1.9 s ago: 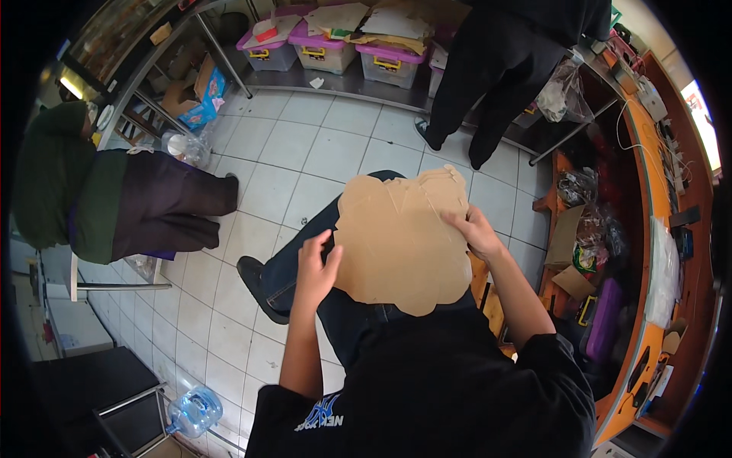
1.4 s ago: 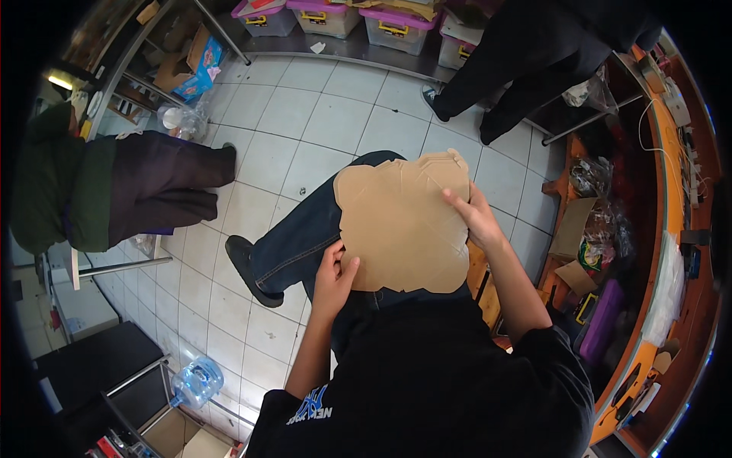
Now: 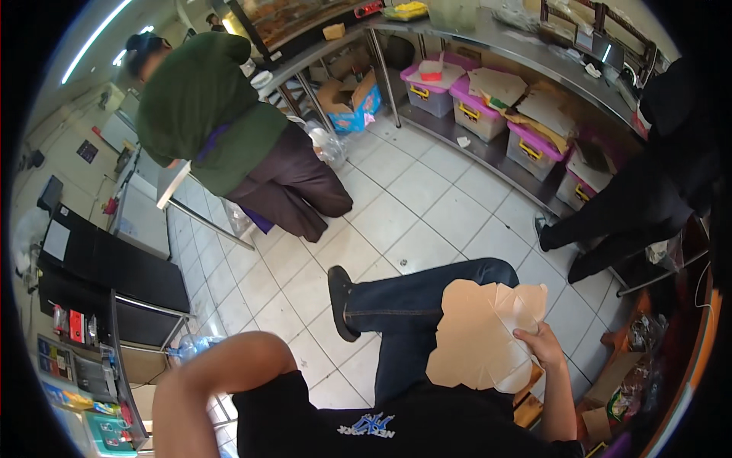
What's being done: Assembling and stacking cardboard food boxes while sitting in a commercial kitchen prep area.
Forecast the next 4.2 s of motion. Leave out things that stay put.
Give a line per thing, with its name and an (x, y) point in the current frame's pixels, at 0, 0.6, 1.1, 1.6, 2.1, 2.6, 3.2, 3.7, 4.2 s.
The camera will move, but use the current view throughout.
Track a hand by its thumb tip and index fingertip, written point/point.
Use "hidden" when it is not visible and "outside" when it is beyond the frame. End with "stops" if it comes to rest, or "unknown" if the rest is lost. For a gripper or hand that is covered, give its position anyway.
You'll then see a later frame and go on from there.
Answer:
stack of flat brown cardboard box blanks: (484, 335) (477, 329) (478, 330) (476, 328) (478, 323) (497, 316) (488, 310) (475, 317) (483, 307)
left hand: (185, 454)/(197, 453) outside outside outside outside (462, 358)/(472, 350) (484, 338)/(500, 316) (478, 334)/(490, 311) (479, 331)/(497, 303)
right hand: (513, 329)/(515, 316) (507, 322)/(507, 313) (507, 321)/(507, 312) (507, 320)/(507, 312) (508, 317)/(508, 308) (516, 320)/(517, 306) (540, 280)/(526, 263) (499, 320)/(487, 290) (517, 297)/(511, 279)

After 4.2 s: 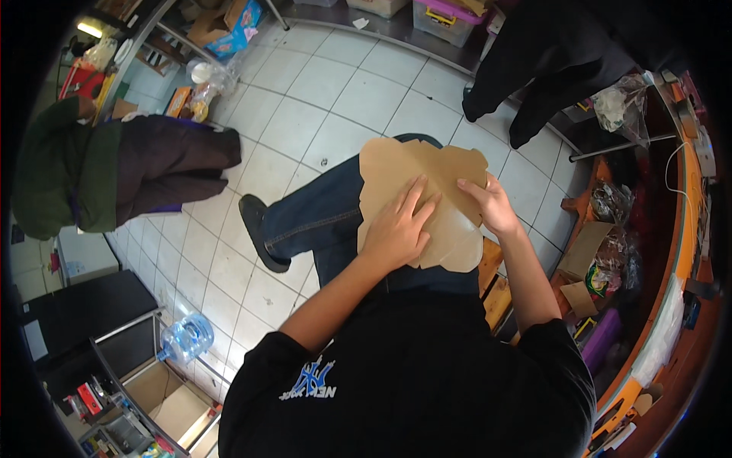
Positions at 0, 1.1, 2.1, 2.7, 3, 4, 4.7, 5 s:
stack of flat brown cardboard box blanks: (422, 205) (422, 216) (422, 230) (423, 236) (417, 243) (419, 240) (406, 228) (270, 138)
left hand: (424, 232)/(438, 198) (387, 274)/(378, 204) (384, 235)/(367, 207) (372, 234)/(368, 229) (379, 238)/(383, 231) (396, 243)/(404, 238) (398, 250)/(408, 235) (227, 199)/(238, 182)
right hand: (461, 187)/(449, 168) (473, 180)/(462, 168) (482, 182)/(455, 172) (493, 191)/(464, 179) (475, 218)/(439, 197) (456, 254)/(440, 186) (425, 256)/(433, 171) outside

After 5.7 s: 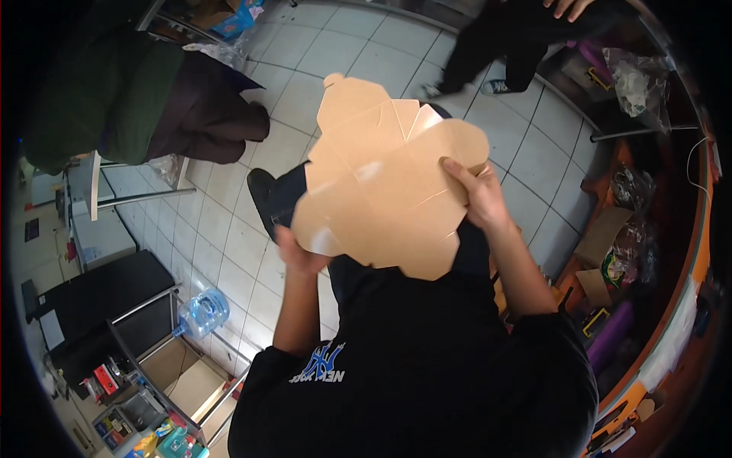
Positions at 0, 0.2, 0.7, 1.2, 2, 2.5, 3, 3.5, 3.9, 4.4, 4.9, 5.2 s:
stack of flat brown cardboard box blanks: (387, 183) (411, 193) (422, 193) (435, 192) (433, 151) (436, 158) (392, 127) (459, 146) (440, 170) (429, 168) (444, 175) (416, 178)
left hand: (290, 231)/(322, 185) (358, 214)/(363, 194) (387, 197)/(396, 192) (376, 203)/(390, 195) (393, 183)/(401, 169) (402, 180)/(408, 173) (361, 166)/(364, 146) (362, 200)/(315, 165) (443, 183)/(461, 167) (438, 176)/(452, 159) (437, 233)/(445, 201) (418, 231)/(416, 223)
right hand: (448, 159)/(441, 149) (457, 165)/(453, 153) (456, 179)/(444, 165) (480, 183)/(470, 153) (488, 153)/(487, 133) (464, 161)/(458, 131) (522, 162)/(488, 144) (512, 133)/(508, 123) (476, 152)/(471, 137) (466, 168)/(455, 134) (471, 136)/(470, 125) (427, 146)/(430, 122)

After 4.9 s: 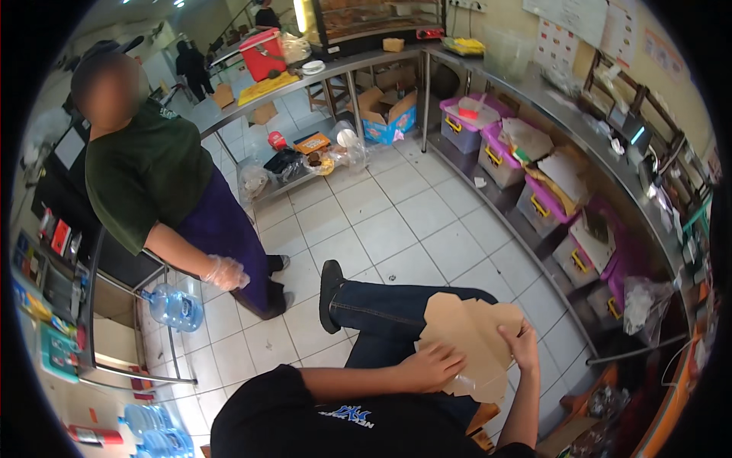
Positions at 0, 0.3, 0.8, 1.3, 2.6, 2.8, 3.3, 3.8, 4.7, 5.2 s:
stack of flat brown cardboard box blanks: (469, 343) (449, 336) (441, 354) stops
brown cardboard food box: hidden hidden (445, 313) (410, 306) (431, 265) (428, 257) (436, 265) (435, 278) (424, 297) (430, 308)
left hand: (444, 381)/(464, 360) (433, 373)/(433, 367) (416, 296)/(417, 299) (326, 272)/(411, 288) (420, 270)/(424, 273) (419, 268)/(423, 272) (437, 299)/(438, 293) (435, 301)/(438, 295) (403, 307)/(422, 304) (412, 320)/(431, 307)
right hand: (504, 323)/(506, 315) (472, 317)/(481, 302) (464, 336)/(490, 309) (409, 300)/(421, 260) (452, 289)/(448, 296) (444, 281)/(447, 292) (452, 288)/(454, 300) (450, 293)/(473, 270) (444, 318)/(469, 274) (464, 310)/(476, 270)

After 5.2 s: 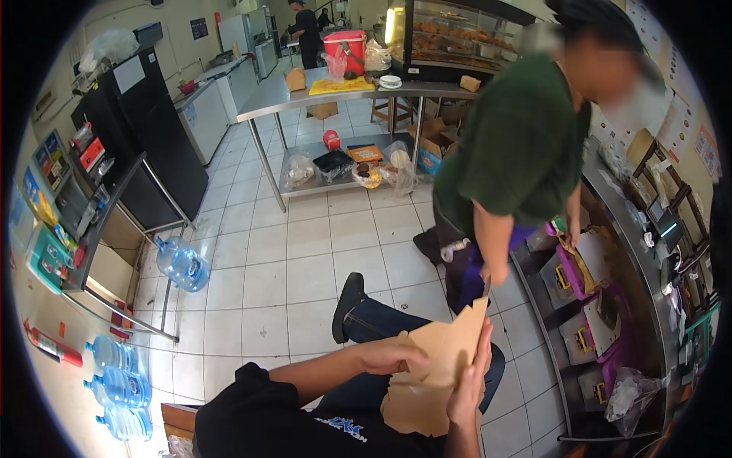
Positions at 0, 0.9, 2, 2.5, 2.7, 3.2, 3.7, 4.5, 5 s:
brown cardboard food box: (446, 349) (412, 357) (440, 358) (417, 362) (423, 354) (427, 338) (439, 338) (448, 336) (428, 366)
left hand: (425, 355)/(444, 348) (416, 329)/(417, 330) (383, 396)/(421, 373) (392, 375)/(405, 361) (398, 345)/(415, 366) (427, 330)/(433, 335) (436, 349)/(437, 340) (446, 356)/(445, 339) (426, 352)/(432, 350)
right hand: (479, 360)/(499, 326) (447, 349)/(454, 329) (485, 360)/(489, 335) (409, 378)/(426, 353) (415, 374)/(429, 349) (426, 365)/(432, 355) (442, 355)/(445, 363) (453, 350)/(475, 338) (461, 355)/(446, 345)

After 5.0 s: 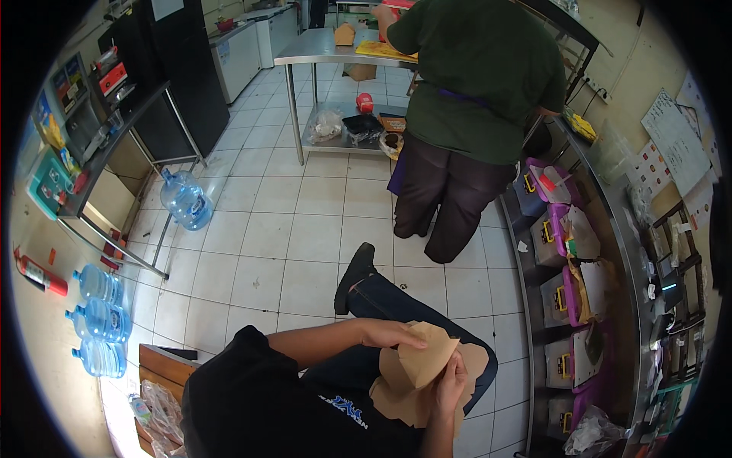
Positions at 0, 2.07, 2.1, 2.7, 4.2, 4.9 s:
stack of flat brown cardboard box blanks: (423, 393) (423, 393) (423, 393) (429, 373) (456, 399) (456, 399)
brown cardboard food box: (423, 355) (434, 354) (424, 355) (248, 411) hidden hidden
brown cardboard food box blank: hidden hidden hidden hidden (487, 357) (469, 321)
left hand: (426, 342)/(429, 339) (381, 390)/(397, 299) (377, 403)/(392, 310) (241, 428)/(247, 394) (444, 336)/(467, 311) (422, 315)/(446, 290)
right hand: (458, 352)/(444, 338) (428, 385)/(452, 356) (418, 392)/(442, 361) (419, 407)/(453, 368) outside (458, 329)/(505, 308)

